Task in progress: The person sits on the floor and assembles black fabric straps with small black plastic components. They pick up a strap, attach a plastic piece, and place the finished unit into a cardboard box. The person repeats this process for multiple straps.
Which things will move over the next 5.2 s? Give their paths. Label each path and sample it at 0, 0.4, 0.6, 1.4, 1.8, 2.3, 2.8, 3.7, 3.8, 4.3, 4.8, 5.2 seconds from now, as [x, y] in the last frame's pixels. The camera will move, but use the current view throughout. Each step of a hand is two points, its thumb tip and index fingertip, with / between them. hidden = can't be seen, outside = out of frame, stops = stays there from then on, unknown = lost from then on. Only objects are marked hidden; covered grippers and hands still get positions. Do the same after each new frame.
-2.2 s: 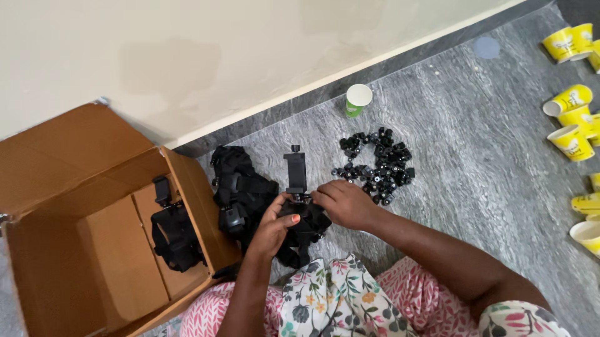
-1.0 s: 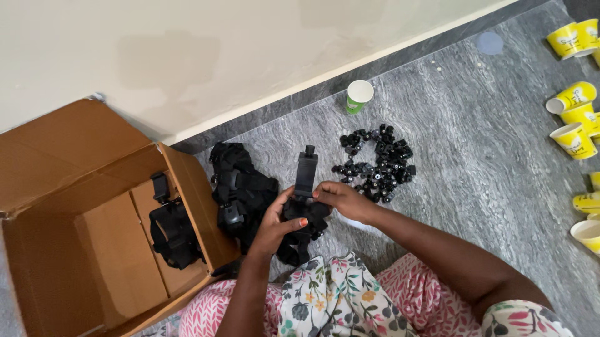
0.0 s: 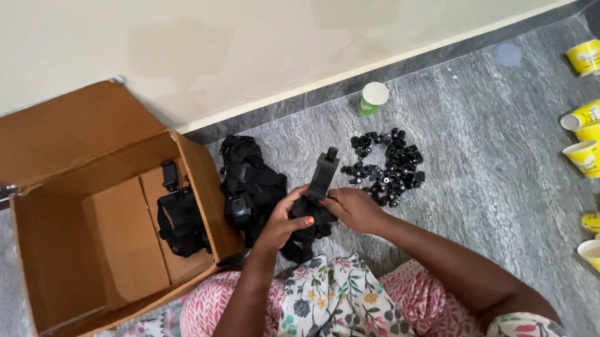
black head strap with phone clamp: [312, 208] [314, 208] [315, 208] [343, 191] [359, 176] [360, 175] [359, 176] [331, 207] [331, 206] [318, 205] stops
left hand: [312, 222]/[315, 187] [312, 220]/[316, 189] [311, 216]/[314, 187] [331, 228]/[322, 191] [310, 202]/[317, 184] [322, 205]/[323, 184] [326, 208]/[324, 193] [335, 232]/[327, 192] [339, 233]/[327, 193] [325, 220]/[315, 185] [321, 215]/[316, 187] [317, 215]/[313, 185]
right hand: [326, 204]/[333, 205] [327, 198]/[327, 210] [326, 194]/[326, 208] [362, 154]/[356, 163] [407, 120]/[396, 127] [407, 120]/[395, 128] [403, 122]/[391, 131] [338, 173]/[328, 177] [338, 172]/[332, 173] [329, 192]/[323, 191] [330, 194]/[329, 185] [326, 198]/[327, 187]

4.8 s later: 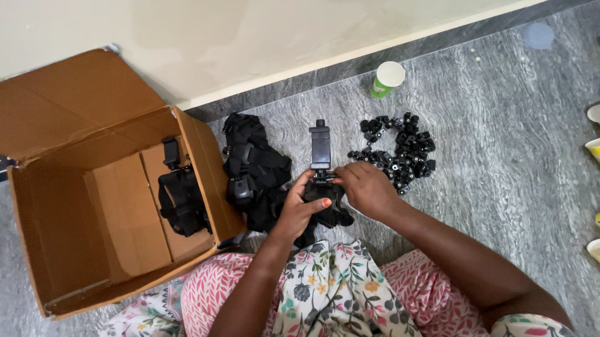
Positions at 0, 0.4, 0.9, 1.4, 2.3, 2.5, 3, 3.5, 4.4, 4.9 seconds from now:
black head strap with phone clamp: [324, 192] [324, 192] [330, 196] [328, 194] [362, 183] [375, 176] [350, 174] [183, 229] [171, 192] [138, 200]
left hand: [328, 202]/[324, 172] [324, 202]/[321, 170] [331, 206]/[327, 173] [335, 202]/[328, 172] [352, 234]/[352, 195] [347, 229]/[349, 194] [326, 232]/[282, 171] [200, 265]/[129, 228] [170, 176]/[123, 161] [164, 184]/[114, 166]
right hand: [338, 181]/[339, 171] [335, 185]/[337, 173] [343, 174]/[351, 183] [344, 173]/[337, 179] [391, 133]/[377, 143] [416, 117]/[401, 129] [370, 148]/[353, 158] [227, 221]/[206, 198] [192, 263]/[196, 242] [232, 240]/[227, 211]

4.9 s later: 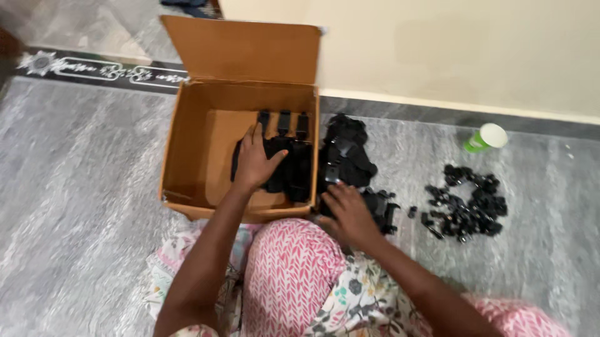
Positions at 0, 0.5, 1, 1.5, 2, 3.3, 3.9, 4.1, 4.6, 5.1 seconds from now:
black head strap with mount plate: [339, 172] [339, 172] [339, 172] [339, 172] [353, 162] [466, 210] [457, 200] [457, 200] [457, 205] [460, 207]
left hand: [286, 152]/[256, 123] [412, 202]/[406, 178] [397, 221]/[397, 207] [361, 169]/[352, 151] [354, 163]/[337, 136] [390, 205]/[402, 220] [394, 192]/[414, 193] [392, 191]/[414, 194] [394, 197]/[410, 203] [402, 206]/[422, 208]
right hand: [321, 220]/[327, 194] [449, 211]/[453, 200] [433, 222]/[435, 210] [434, 220]/[435, 208] [433, 220]/[433, 209] [522, 189]/[515, 187] [505, 189]/[496, 184] [510, 191]/[500, 182] [503, 196]/[504, 181] [504, 191]/[506, 181]

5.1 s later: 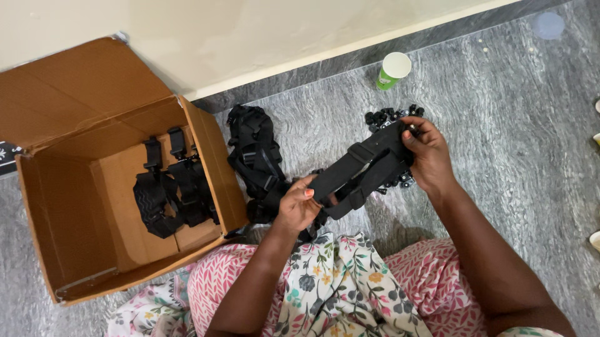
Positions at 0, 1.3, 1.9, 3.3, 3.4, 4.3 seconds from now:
black head strap with mount plate: [361, 170] [365, 167] [365, 165] [309, 206] stops
black head strap with mount plate: [260, 168] [260, 168] [253, 157] [262, 178] [293, 193] [337, 207]
left hand: [308, 191]/[331, 182] [273, 152]/[256, 141] [253, 152]/[260, 143] [233, 164]/[232, 152] [279, 201]/[276, 177] [312, 206]/[333, 167]
right hand: [403, 133]/[403, 120] [379, 149]/[376, 138] [377, 150]/[375, 138] [326, 162]/[310, 178] [335, 158]/[310, 177] [353, 169]/[343, 167]

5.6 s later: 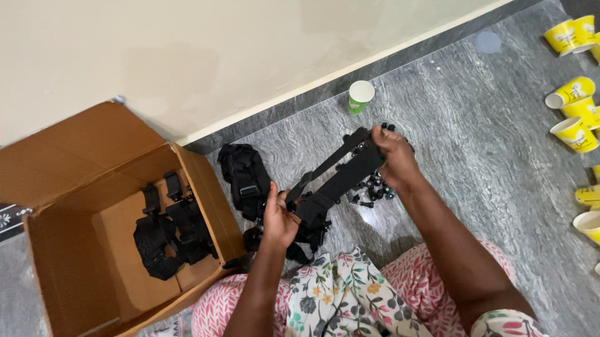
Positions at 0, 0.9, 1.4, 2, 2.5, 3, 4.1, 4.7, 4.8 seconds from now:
black head strap with mount plate: [336, 178] [315, 221] [315, 214] [308, 210] stops
left hand: [270, 185]/[294, 190] [325, 249]/[310, 187] [331, 238]/[318, 195] [313, 221]/[302, 186] [312, 222]/[307, 189] [309, 223]/[306, 189] stops
right hand: [376, 125]/[369, 140] [310, 219]/[315, 205] [310, 203]/[321, 199] [365, 156]/[362, 167] [385, 178]/[388, 174] [383, 169]/[387, 165] [375, 158]/[370, 141] [373, 153]/[368, 148] [371, 148]/[364, 142]

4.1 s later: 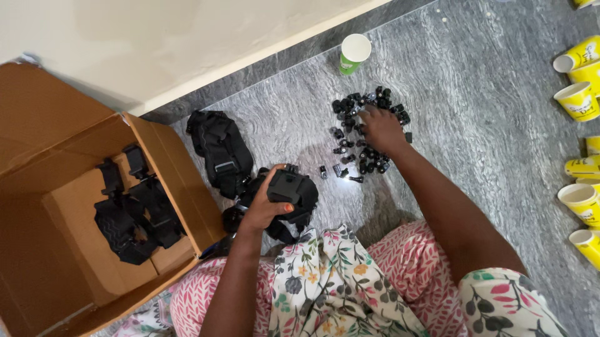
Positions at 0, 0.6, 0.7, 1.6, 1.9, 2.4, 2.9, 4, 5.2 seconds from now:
black head strap with mount plate: hidden hidden hidden hidden hidden [280, 197] [271, 198] [245, 143] [242, 139]
black head strap with mount plate: [291, 191] [291, 188] [290, 190] [284, 192] [275, 191] [185, 175] [184, 173] [201, 163] [203, 167]
left hand: [290, 207]/[285, 167] [290, 206]/[286, 167] [290, 207]/[286, 166] [286, 214]/[282, 167] [273, 212]/[269, 164] [184, 184]/[156, 159] [178, 176]/[159, 157] [207, 157]/[181, 148] [205, 158]/[183, 147]
right hand: [363, 131]/[359, 113] [361, 126]/[357, 121] [360, 121]/[353, 114] [356, 121]/[354, 109] [357, 118]/[354, 114] [304, 155]/[308, 131] [277, 210]/[275, 172] [256, 182]/[257, 159] [282, 198]/[270, 184]

